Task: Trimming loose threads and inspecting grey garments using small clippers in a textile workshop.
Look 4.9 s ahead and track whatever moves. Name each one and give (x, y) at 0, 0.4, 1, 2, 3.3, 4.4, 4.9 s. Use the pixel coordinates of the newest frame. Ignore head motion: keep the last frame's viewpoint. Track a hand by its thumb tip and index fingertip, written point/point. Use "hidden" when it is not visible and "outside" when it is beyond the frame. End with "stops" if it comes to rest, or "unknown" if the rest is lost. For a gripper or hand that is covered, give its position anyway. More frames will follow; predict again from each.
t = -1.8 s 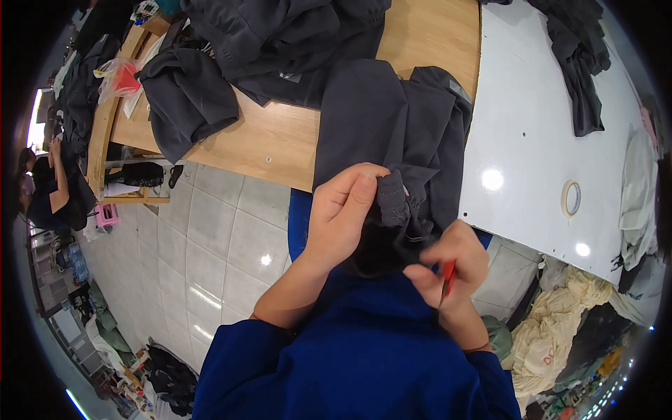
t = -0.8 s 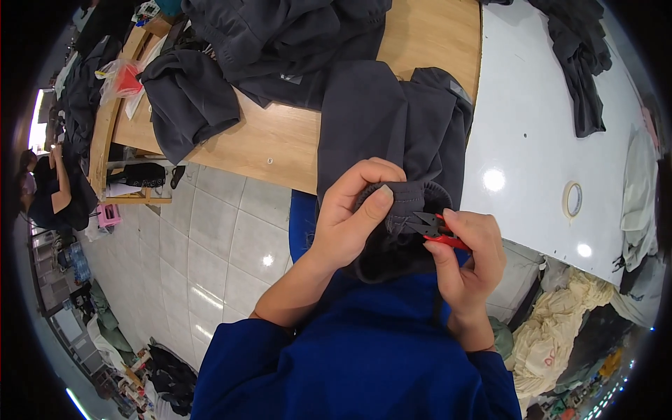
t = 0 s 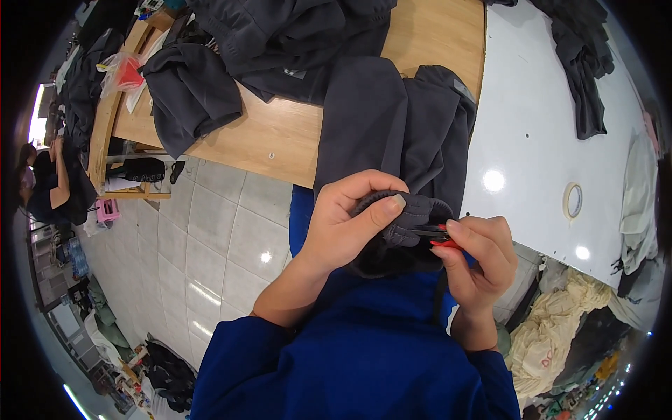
red thread clippers: (441, 235) (440, 240) (445, 241) (438, 248) (459, 208) (443, 226) (443, 227)
left hand: (398, 204)/(406, 194) (402, 205)/(408, 193) (402, 203)/(406, 194) (410, 209)/(414, 174) (409, 219)/(418, 209) (397, 211)/(411, 200) (397, 212)/(410, 201)
right hand: (428, 247)/(447, 228) (430, 253)/(448, 231) (431, 255)/(450, 231) (435, 261)/(443, 232) (435, 206)/(427, 204) (431, 230)/(453, 200) (432, 230)/(451, 205)

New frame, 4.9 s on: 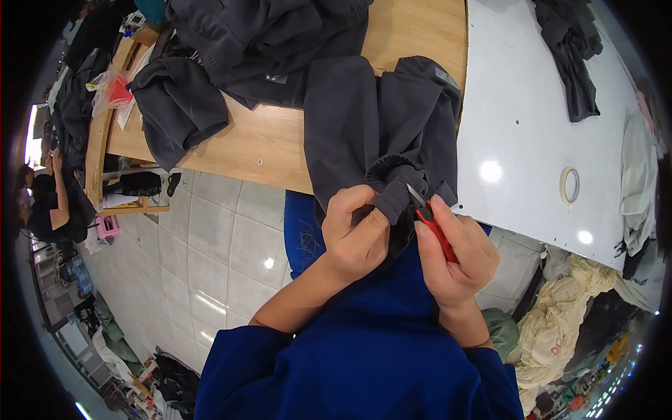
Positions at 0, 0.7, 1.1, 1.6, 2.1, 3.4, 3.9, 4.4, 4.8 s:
red thread clippers: (430, 222) (429, 221) (430, 223) (428, 221) (465, 222) (423, 295) (431, 232) (429, 245) (427, 246)
left hand: (384, 210)/(395, 197) (382, 212)/(393, 200) (383, 212)/(394, 198) (383, 211)/(393, 196) (388, 213)/(396, 200) (375, 198)/(385, 205) (380, 198)/(384, 211) (392, 208)/(394, 218) (394, 206)/(394, 220)
right hand: (420, 226)/(436, 199) (416, 225)/(435, 193) (416, 227)/(437, 195) (415, 224)/(433, 194) (442, 240)/(470, 183) (395, 295)/(403, 275) (418, 252)/(431, 215) (421, 263)/(426, 229) (420, 266)/(426, 232)

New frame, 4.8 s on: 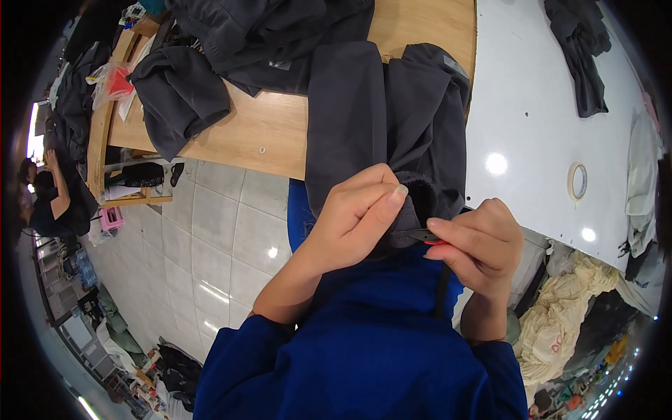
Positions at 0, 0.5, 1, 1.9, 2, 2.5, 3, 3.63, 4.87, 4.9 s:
red thread clippers: (435, 238) (433, 277) (440, 236) (432, 239) (434, 240) (435, 241) (412, 280) (396, 199) (503, 163) (506, 162)
left hand: (401, 196)/(400, 210) (392, 182)/(392, 199) (396, 187)/(398, 201) (396, 189)/(393, 212) (394, 189)/(388, 214) (400, 188)/(396, 207) (368, 160)/(384, 176) (327, 130)/(352, 122) (342, 173)/(320, 159) (350, 177)/(325, 161)
right hand: (426, 259)/(434, 223) (408, 320)/(414, 255) (430, 256)/(442, 217) (422, 259)/(432, 220) (422, 261)/(432, 221) (423, 258)/(434, 220) (393, 295)/(410, 266) (368, 200)/(376, 185) (480, 169)/(491, 177) (482, 167)/(494, 174)

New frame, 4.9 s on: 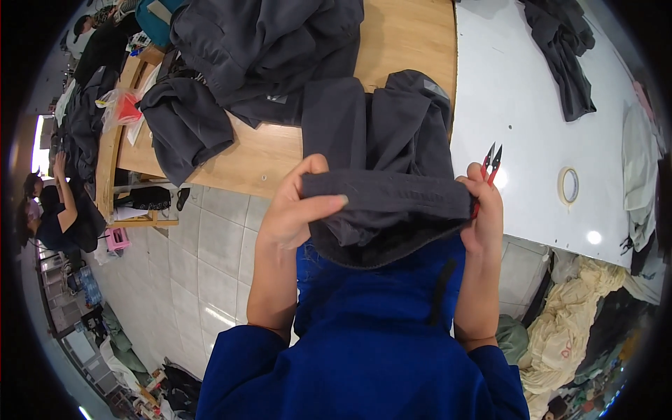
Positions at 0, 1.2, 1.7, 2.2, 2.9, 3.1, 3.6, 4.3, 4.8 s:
red thread clippers: (487, 175) (425, 237) (449, 270) (460, 196) (437, 216) (438, 222) (461, 228) (422, 238) (439, 216)
left hand: (338, 200)/(317, 186) (392, 228)/(376, 199) (373, 210)/(365, 195) (379, 212)/(365, 187) (374, 224)/(363, 205) (381, 236)/(388, 177) (381, 245)/(380, 158) (370, 238)/(355, 153) (372, 246)/(365, 162)
right hand: (465, 182)/(477, 188) (410, 215)/(406, 207) (421, 270)/(422, 265) (435, 194)/(429, 197) (421, 209)/(412, 183) (417, 220)/(407, 193) (440, 238)/(442, 201) (414, 237)/(413, 206) (430, 223)/(434, 188)

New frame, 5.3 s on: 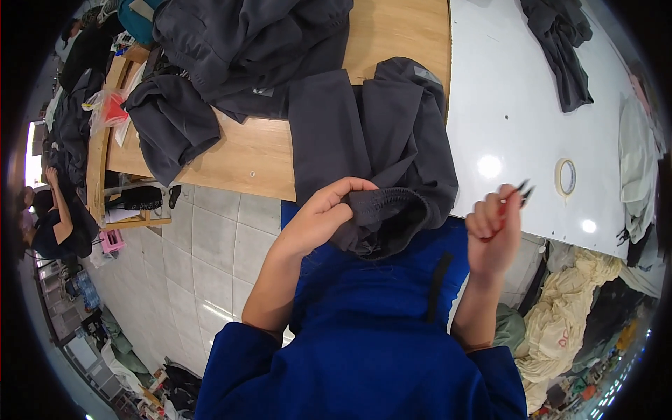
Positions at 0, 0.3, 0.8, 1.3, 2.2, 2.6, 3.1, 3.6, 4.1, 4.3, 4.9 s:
red thread clippers: (510, 204) (436, 216) (468, 191) (417, 227) (448, 205) (446, 204) (419, 243) (420, 243) (417, 244) (430, 240) (507, 198)
left hand: (351, 215)/(376, 189) (363, 217)/(370, 205) (340, 190)/(347, 200) (336, 191)/(365, 182) (351, 202)/(389, 191) (346, 218)/(385, 189) (365, 237)/(378, 227) (372, 240)/(384, 226) (372, 240)/(386, 224) (374, 239)/(387, 223) (368, 231)/(377, 223)
right hand: (514, 195)/(500, 186) (414, 210)/(419, 197) (437, 188)/(441, 162) (400, 222)/(411, 191) (432, 209)/(452, 179) (433, 210)/(440, 182) (403, 249)/(408, 220) (402, 246)/(406, 220) (402, 246)/(405, 221) (403, 250)/(416, 216) (492, 196)/(484, 196)

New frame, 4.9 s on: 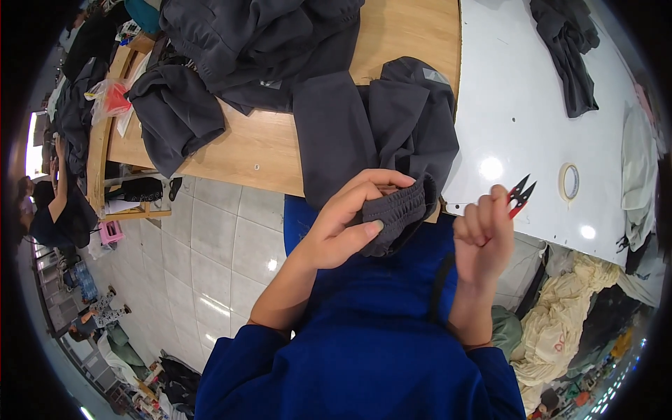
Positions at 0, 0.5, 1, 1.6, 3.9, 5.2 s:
red thread clippers: (514, 201) (524, 212) (441, 206) hidden (428, 223) (502, 213)
left hand: (377, 227)/(386, 220) (338, 185)/(323, 176) (359, 200)/(347, 198) (333, 178)/(329, 181) (377, 195)/(352, 133) (363, 202)/(337, 123)
right hand: (500, 198)/(492, 197) (532, 194)/(521, 181) (444, 209)/(438, 187) (439, 210)/(433, 202) (410, 220)/(424, 201) (479, 196)/(479, 195)

